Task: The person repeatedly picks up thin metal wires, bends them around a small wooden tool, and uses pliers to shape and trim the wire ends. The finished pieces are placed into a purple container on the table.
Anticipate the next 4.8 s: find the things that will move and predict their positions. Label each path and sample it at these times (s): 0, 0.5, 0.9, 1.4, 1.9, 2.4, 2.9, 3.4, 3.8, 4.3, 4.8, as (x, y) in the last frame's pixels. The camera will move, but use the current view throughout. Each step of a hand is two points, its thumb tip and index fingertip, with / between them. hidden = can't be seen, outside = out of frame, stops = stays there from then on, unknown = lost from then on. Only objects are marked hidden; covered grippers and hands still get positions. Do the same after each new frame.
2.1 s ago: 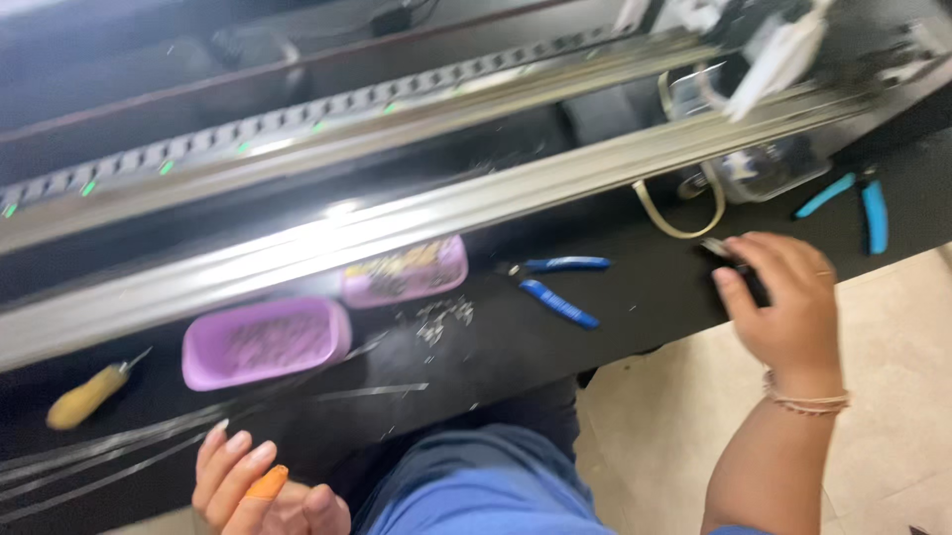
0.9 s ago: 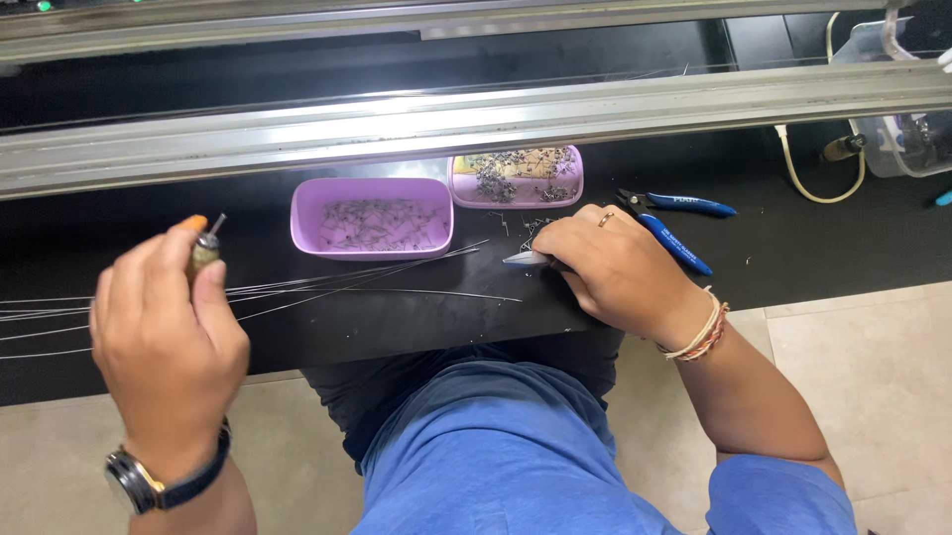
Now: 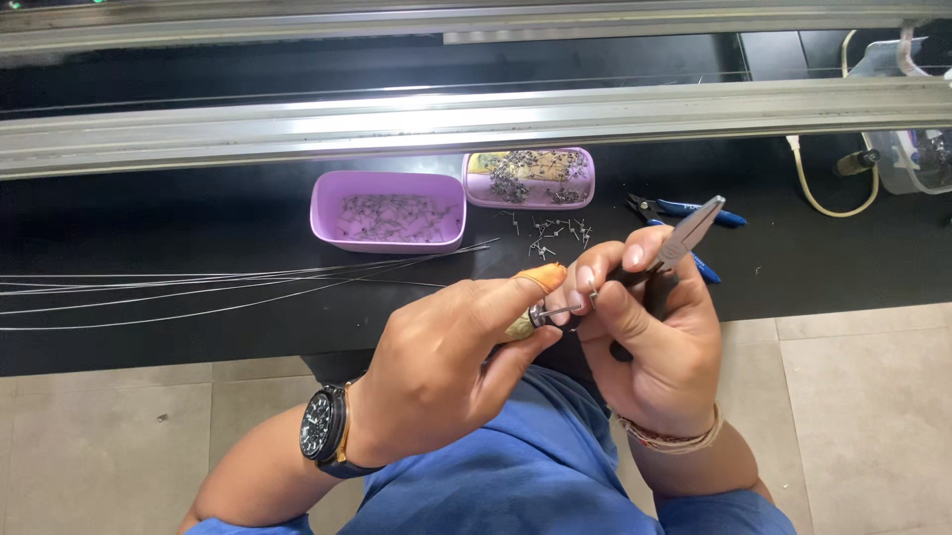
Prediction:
wooden-handled tool with metal tip: (515, 325) (508, 311) (433, 321) (383, 311) (385, 313) (367, 332) (367, 345) (356, 340) (365, 348) (354, 336) (364, 337)
black-handled flat-nose pliers: (660, 265) (628, 267) (603, 284) (562, 311) (544, 315) (566, 342) (561, 341) (541, 341) (534, 335) (560, 343) (548, 356)
small bent wire piece: (592, 296) (554, 293) (521, 290) (494, 267) (506, 269) (486, 298) (497, 301) (483, 277) (495, 292) (472, 297) (508, 307)
left hand: (550, 335)/(545, 283) (532, 325)/(560, 302) (507, 324)/(524, 283) (474, 314)/(491, 266) (478, 314)/(498, 255) (467, 340)/(480, 292) (468, 333)/(480, 294) (419, 363)/(463, 307) (472, 334)/(424, 222) (456, 334)/(469, 290) (475, 332)/(479, 311)
right hand: (608, 295)/(631, 272) (580, 298)/(602, 276) (625, 326)/(566, 281) (561, 347)/(569, 270) (548, 346)/(548, 275) (575, 387)/(559, 299) (572, 392)/(550, 294) (534, 378)/(540, 303) (541, 373)/(544, 304) (565, 389)/(551, 301) (567, 395)/(537, 317)

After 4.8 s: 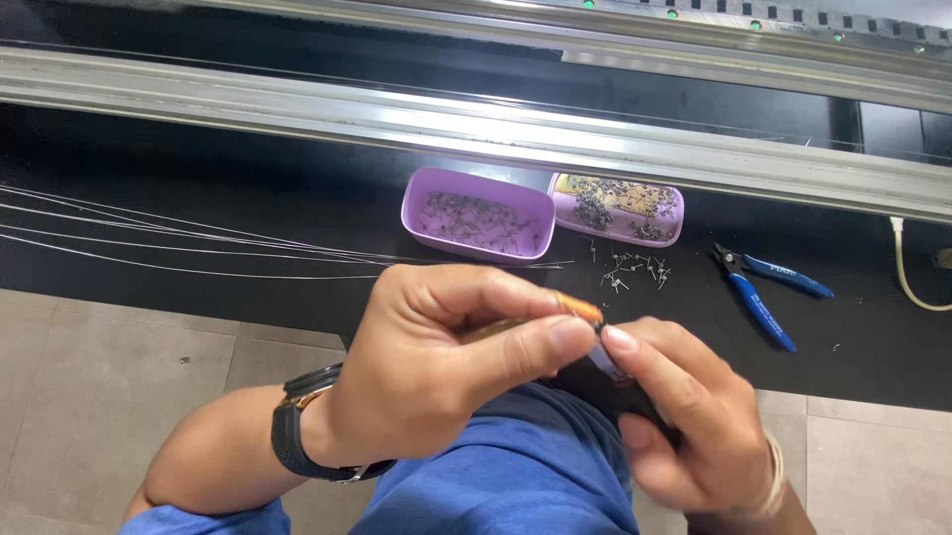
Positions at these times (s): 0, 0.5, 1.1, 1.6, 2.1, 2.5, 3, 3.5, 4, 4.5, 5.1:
wooden-handled tool with metal tip: (491, 328) (481, 356) (484, 448) (479, 446) (449, 342) (433, 286) (483, 336) (588, 375) (591, 370) (533, 328) (525, 346)
black-handled flat-nose pliers: (620, 380) (703, 405) (614, 412) (584, 420) (779, 324) (679, 288) (679, 302) (749, 394) (719, 428) (664, 350) (665, 389)
small bent wire piece: (598, 324) (549, 372) (488, 433) (479, 436) hidden hidden hidden hidden hidden hidden hidden
small bent wire piece: hidden hidden hidden hidden hidden hidden hidden (669, 341) (660, 345) (629, 305) (616, 333)
left hand: (576, 344)/(580, 323) (570, 378)/(559, 340) (482, 457)/(484, 420) (480, 458)/(479, 421) (464, 249)/(472, 224) (467, 266)/(468, 220) (533, 348)/(542, 295) (642, 385)/(660, 339) (647, 375)/(660, 334) (600, 349)/(618, 298) (588, 374)/(600, 331)
right hand: (633, 424)/(616, 340) (705, 444)/(694, 357) (635, 436)/(582, 413) (588, 397)/(545, 408) (751, 309)/(761, 292) (676, 294)/(671, 278) (704, 317)/(676, 295) (686, 357)/(728, 364) (669, 367)/(701, 380) (657, 406)/(685, 324) (695, 438)/(641, 342)

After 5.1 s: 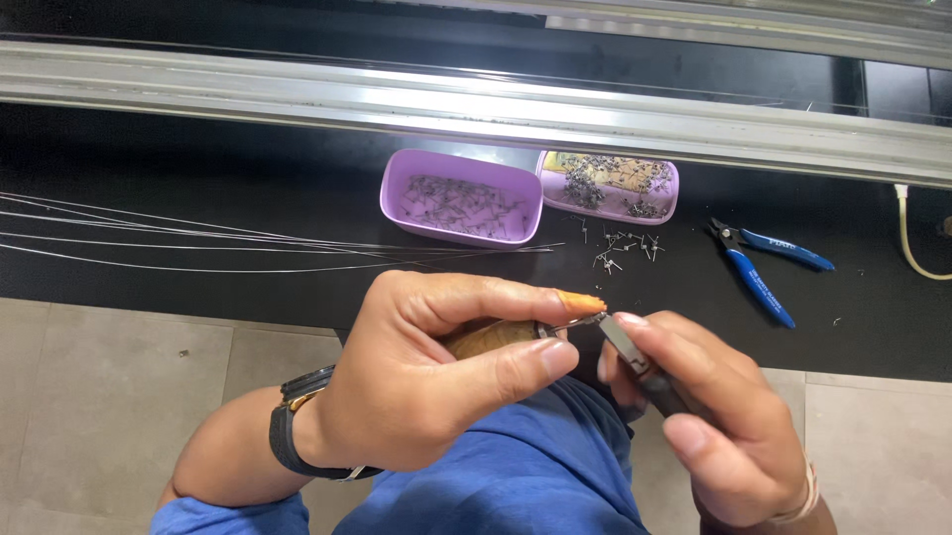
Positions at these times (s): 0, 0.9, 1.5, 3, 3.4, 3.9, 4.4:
wooden-handled tool with metal tip: (494, 336) (530, 321) (492, 349) (441, 382) (494, 444) (450, 321) (486, 283)
black-handled flat-nose pliers: (647, 374) (642, 371) (626, 381) (638, 402) (605, 409) (627, 366) (619, 333)
small bent wire piece: (593, 318) (592, 290) (593, 316) (487, 410) (493, 431) (531, 349) (571, 264)
left hand: (561, 365)/(575, 318) (554, 340)/(586, 319) (578, 362)/(577, 252) (503, 428)/(487, 390) (482, 451)/(489, 414) (525, 366)/(539, 301) (557, 297)/(576, 258)
right hand: (677, 426)/(622, 326) (635, 414)/(663, 334) (639, 419)/(629, 335) (664, 412)/(610, 396) (598, 416)/(565, 412) (640, 406)/(626, 347) (618, 375)/(617, 287)

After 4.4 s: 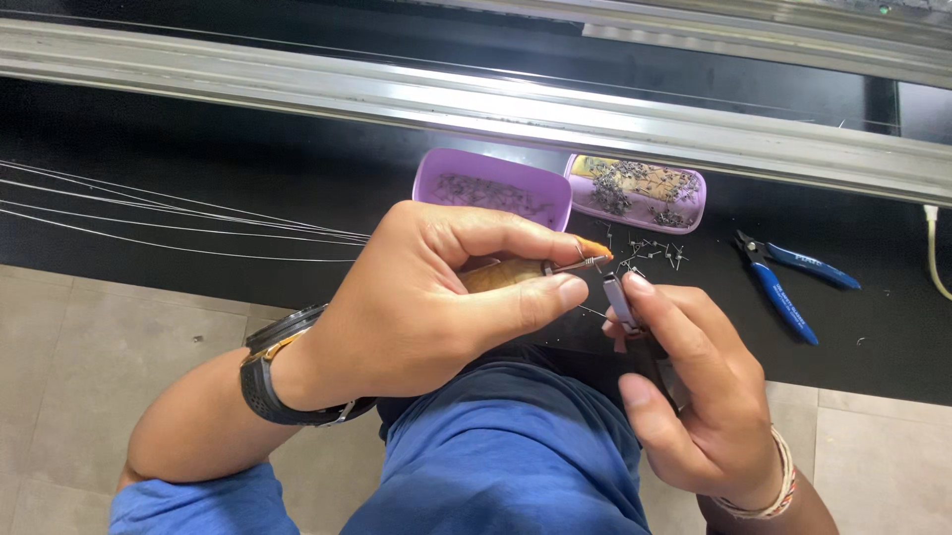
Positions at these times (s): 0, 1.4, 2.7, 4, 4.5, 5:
wooden-handled tool with metal tip: (503, 275) hidden hidden (555, 301) (590, 337) (600, 363)
black-handled flat-nose pliers: (634, 333) (769, 407) (793, 277) (656, 247) (794, 369) (797, 417)
dark blue-handled wire cutters: (785, 275) (750, 350) (769, 251) (790, 261) stops
small bent wire piece: (589, 260) (650, 321) hidden hidden hidden hidden
small bent wire piece: hidden hidden hidden hidden (691, 319) (692, 349)
left hand: (574, 292)/(594, 255) (638, 329)/(644, 315) (503, 189)/(513, 169) (576, 303)/(597, 254) (653, 354)/(671, 300) (668, 378)/(693, 330)
right hand: (630, 376)/(634, 287) (757, 412)/(769, 365) (766, 273)/(793, 264) (662, 261)/(657, 247) (704, 326)/(756, 334) (708, 354)/(770, 378)

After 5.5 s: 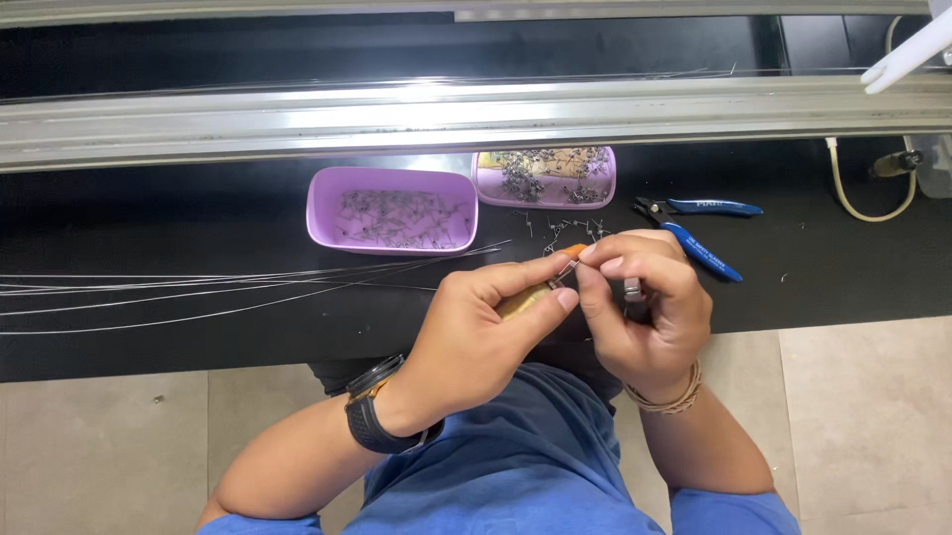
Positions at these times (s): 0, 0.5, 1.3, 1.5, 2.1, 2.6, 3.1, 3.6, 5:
wooden-handled tool with metal tip: (522, 300) (524, 300) (520, 335) (526, 334) (453, 344) (451, 349) (447, 357) hidden hidden
black-handled flat-nose pliers: (635, 297) (622, 293) (650, 268) (649, 275) (604, 328) (604, 359) (597, 363) (601, 358) (585, 379)
small bent wire piece: (577, 262) (575, 268) (589, 299) (586, 301) (543, 294) (544, 312) (545, 325) (519, 319) hidden
left hand: (571, 299)/(579, 254) (565, 297)/(586, 260) (568, 327)/(584, 281) (570, 326)/(586, 285) (533, 336)/(537, 277) (520, 357)/(536, 301) (520, 374)/(527, 323) (510, 327)/(500, 304) (521, 349)/(529, 332)
right hand: (586, 268)/(617, 275) (584, 274)/(591, 270) (598, 291)/(620, 275) (598, 295)/(623, 278) (607, 376)/(616, 290) (625, 400)/(582, 312) (616, 411)/(593, 320) (604, 396)/(605, 315) (612, 414)/(580, 345)

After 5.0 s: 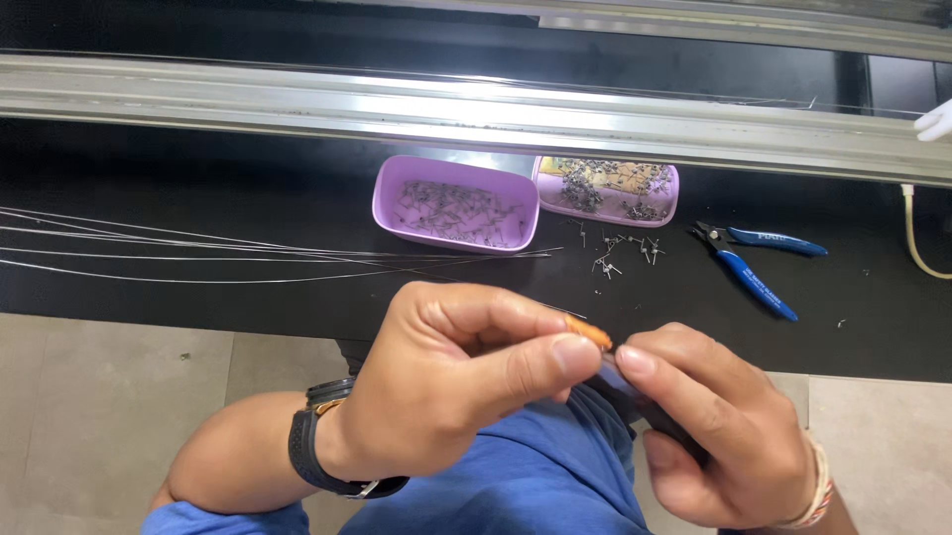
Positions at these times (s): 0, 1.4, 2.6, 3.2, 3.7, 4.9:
wooden-handled tool with metal tip: hidden (462, 357) hidden hidden (406, 271) (568, 367)
black-handled flat-nose pliers: (632, 395) (610, 395) (582, 419) (677, 358) (637, 269) (739, 388)
left hand: (582, 356)/(589, 340) (544, 364)/(540, 344) (459, 468)/(464, 425) (476, 335)/(458, 317) (446, 244)/(443, 198) (637, 377)/(650, 327)
right hand: (656, 433)/(632, 360) (631, 437)/(602, 360) (583, 414)/(550, 418) (677, 378)/(676, 300) (635, 275)/(630, 262) (666, 347)/(712, 351)

